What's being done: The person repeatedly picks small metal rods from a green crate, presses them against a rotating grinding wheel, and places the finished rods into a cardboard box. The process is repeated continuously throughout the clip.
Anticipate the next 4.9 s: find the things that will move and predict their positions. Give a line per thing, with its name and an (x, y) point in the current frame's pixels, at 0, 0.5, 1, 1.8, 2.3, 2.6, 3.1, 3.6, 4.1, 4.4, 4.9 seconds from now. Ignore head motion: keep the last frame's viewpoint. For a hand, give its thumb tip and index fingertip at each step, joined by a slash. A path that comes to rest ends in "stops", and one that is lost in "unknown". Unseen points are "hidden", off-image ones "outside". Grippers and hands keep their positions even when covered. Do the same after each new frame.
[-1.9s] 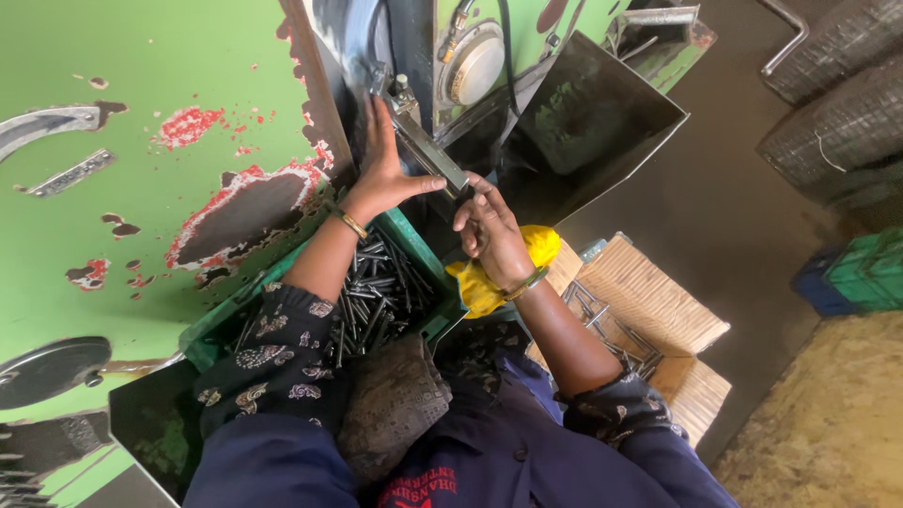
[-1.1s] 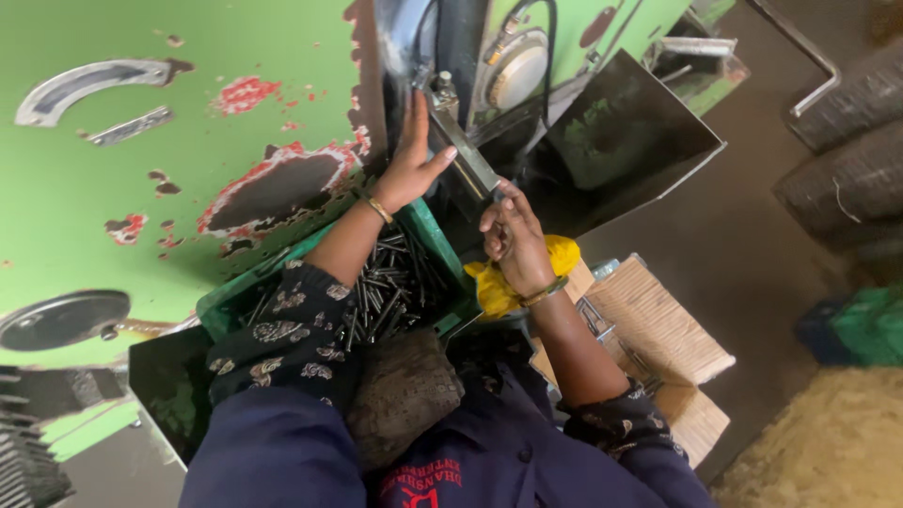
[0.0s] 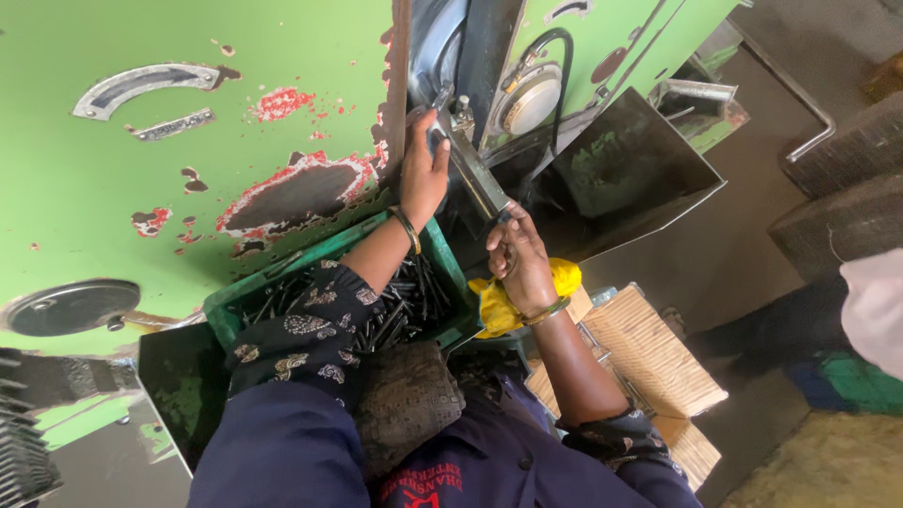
bunch of small metal rods: hidden hidden hidden hidden hidden hidden hidden hidden (599, 407) (610, 402) (613, 392)
left hand: (445, 142)/(432, 112) (440, 135)/(430, 116) (433, 128)/(424, 113) (496, 195)/(502, 167) (487, 240)/(511, 198) (470, 230)/(491, 185) (467, 209)/(489, 166) (468, 208)/(493, 164) (473, 204)/(497, 158) (483, 198)/(509, 152) (570, 328)/(590, 325)
right hand: (516, 223)/(506, 206) (517, 227)/(506, 210) (510, 227)/(501, 210) (613, 318)/(619, 300) (607, 419)/(637, 402) (582, 438)/(624, 397) (580, 436)/(615, 401) (576, 426)/(620, 405) (579, 419)/(609, 398) (593, 400)/(610, 387) (604, 374)/(600, 365)

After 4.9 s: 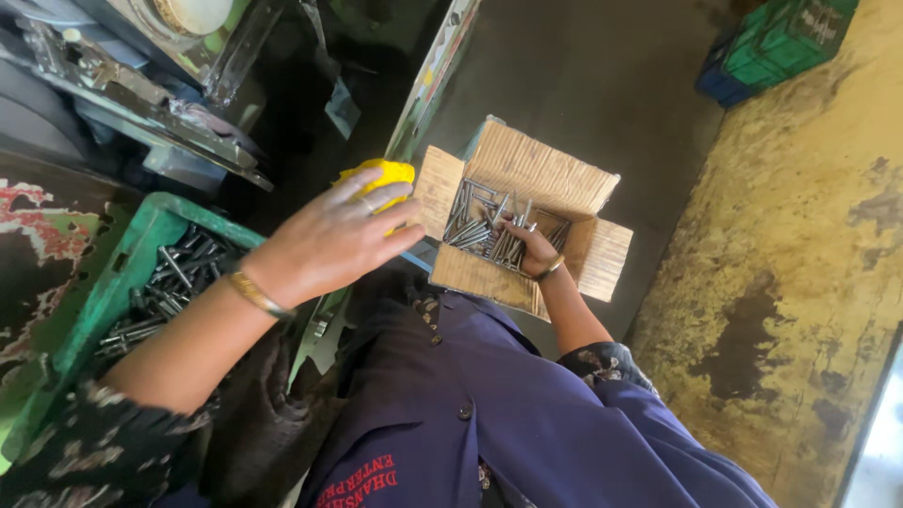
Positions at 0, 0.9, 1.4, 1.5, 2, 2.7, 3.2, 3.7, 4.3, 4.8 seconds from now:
bunch of small metal rods: (519, 230) (518, 219) (515, 231) (520, 217) (510, 233) (313, 123) (294, 135) (310, 132) (316, 129) (316, 139)
left hand: (393, 243)/(414, 227) (347, 213)/(374, 186) (343, 209)/(364, 182) (338, 203)/(359, 175) (192, 112)/(197, 73) (166, 59)/(64, 34) (243, 108)/(93, 39) (196, 95)/(92, 42) (194, 93)/(83, 36) (247, 133)/(89, 53)
right hand: (503, 219)/(498, 211) (502, 200)/(496, 200) (499, 222)/(494, 220) (506, 202)/(501, 202) (495, 232)/(487, 225) (306, 114)/(296, 125) (298, 140)/(276, 129) (298, 121)/(280, 109) (318, 117)/(290, 107) (308, 125)/(299, 140)

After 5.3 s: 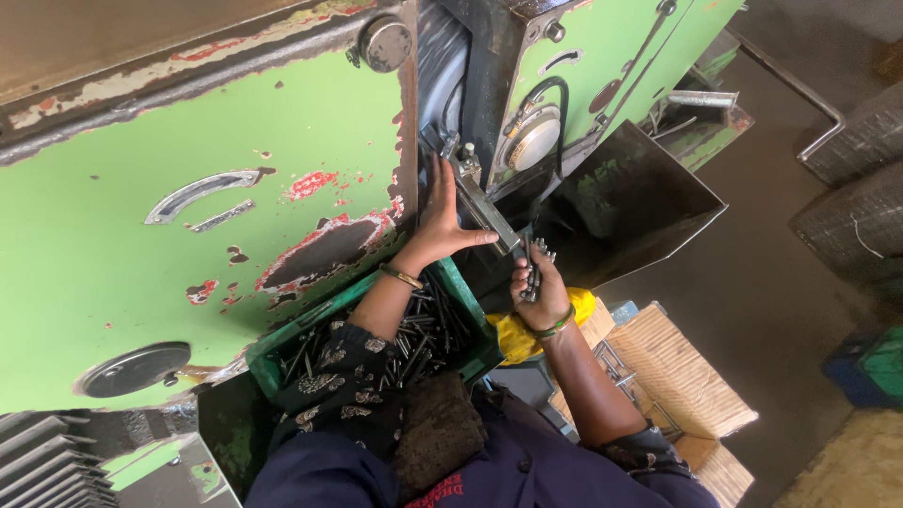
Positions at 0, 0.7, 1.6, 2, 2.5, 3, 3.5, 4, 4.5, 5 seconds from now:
left hand: (493, 238)/(440, 155) (492, 233)/(440, 156) (484, 219)/(443, 159) (491, 237)/(441, 160) (476, 204)/(444, 156) (496, 246)/(442, 162) (480, 206)/(443, 157) (479, 213)/(444, 159) (490, 231)/(441, 158) (478, 214)/(443, 161)
right hand: (536, 246)/(529, 246) (526, 260)/(512, 238) (529, 252)/(518, 254) (538, 253)/(538, 234) (548, 246)/(540, 239) (525, 256)/(512, 249) (534, 252)/(530, 251) (543, 249)/(528, 239) (532, 265)/(516, 241) (540, 253)/(527, 250)

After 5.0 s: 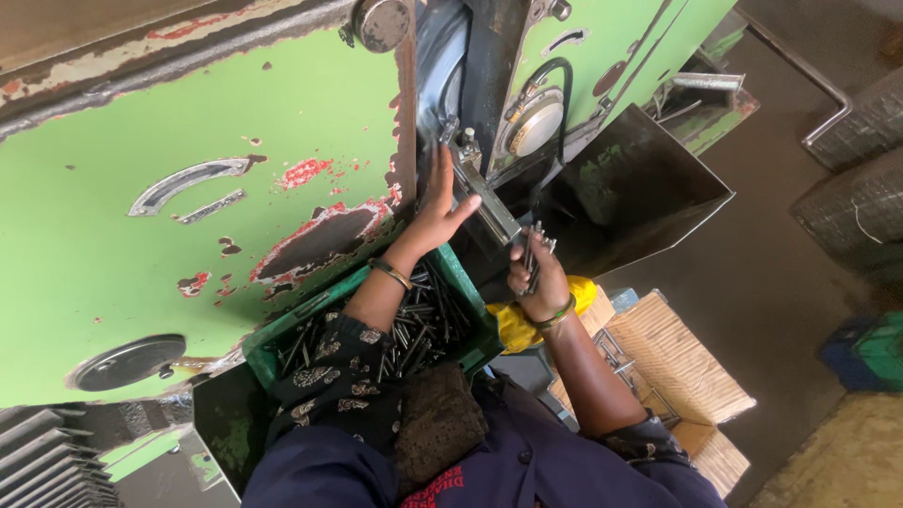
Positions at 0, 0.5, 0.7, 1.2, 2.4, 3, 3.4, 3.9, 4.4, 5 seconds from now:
left hand: (478, 201)/(442, 146) (493, 228)/(439, 142) (486, 210)/(441, 143) (474, 192)/(443, 142) (494, 230)/(440, 144) (472, 193)/(443, 146) (494, 229)/(441, 143) (488, 217)/(441, 146) (493, 227)/(440, 143) (472, 192)/(442, 145)
right hand: (540, 239)/(527, 236) (547, 234)/(538, 224) (553, 232)/(536, 226) (546, 248)/(531, 222) (545, 236)/(529, 229) (549, 239)/(528, 221) (533, 250)/(516, 220) (533, 241)/(516, 223) (540, 239)/(540, 214) (549, 238)/(530, 221)

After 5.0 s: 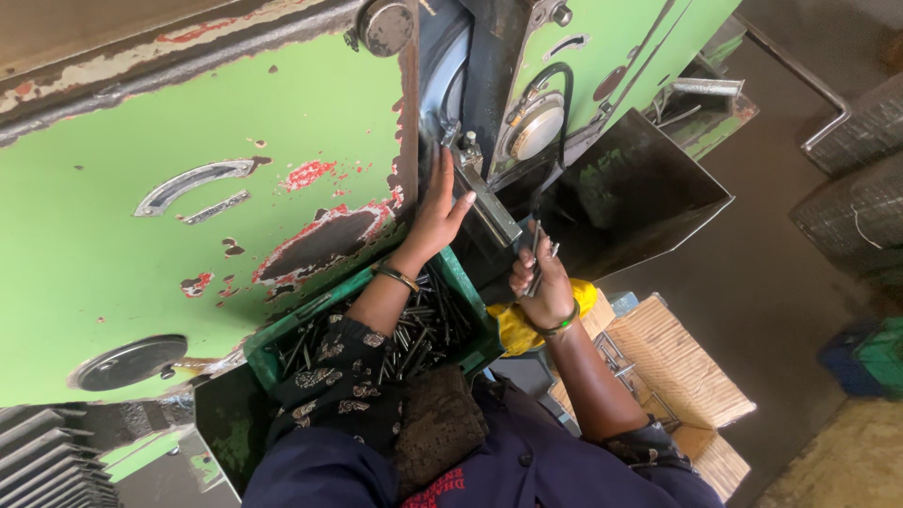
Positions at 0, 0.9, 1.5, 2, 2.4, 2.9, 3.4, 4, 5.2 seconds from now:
left hand: (473, 195)/(443, 148) (479, 206)/(444, 151) (489, 221)/(442, 147) (480, 200)/(442, 145) (497, 236)/(440, 148) (475, 192)/(442, 145) (482, 206)/(442, 146) stops
right hand: (550, 241)/(531, 224) (537, 243)/(519, 231) (543, 244)/(547, 225) (557, 239)/(540, 226) (536, 247)/(513, 225) (533, 255)/(538, 226) (548, 242)/(542, 231) (530, 253)/(516, 220) (550, 241)/(542, 233)

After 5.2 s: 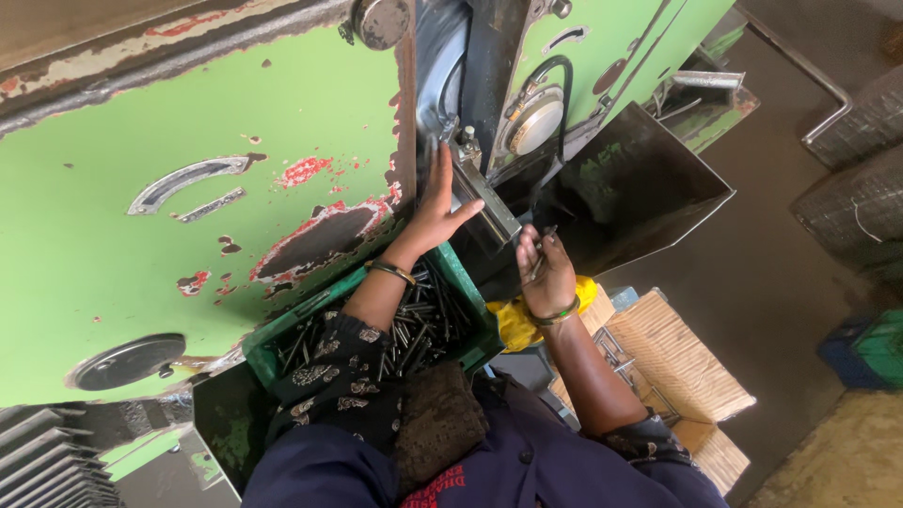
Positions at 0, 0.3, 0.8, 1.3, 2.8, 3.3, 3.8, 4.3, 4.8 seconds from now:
bunch of small metal rods: (540, 253) (536, 236) (518, 253) (527, 257) (513, 247) hidden hidden hidden hidden
left hand: (484, 205)/(441, 142) (474, 194)/(442, 144) (493, 227)/(439, 143) (473, 185)/(441, 140) (490, 224)/(439, 144) (490, 219)/(440, 142) (481, 203)/(441, 143) (468, 190)/(442, 144) (460, 177)/(442, 139)
right hand: (550, 237)/(541, 229) (548, 237)/(533, 218) (525, 248)/(512, 216) (529, 251)/(532, 227) (533, 242)/(516, 217) (533, 238)/(516, 221) stops

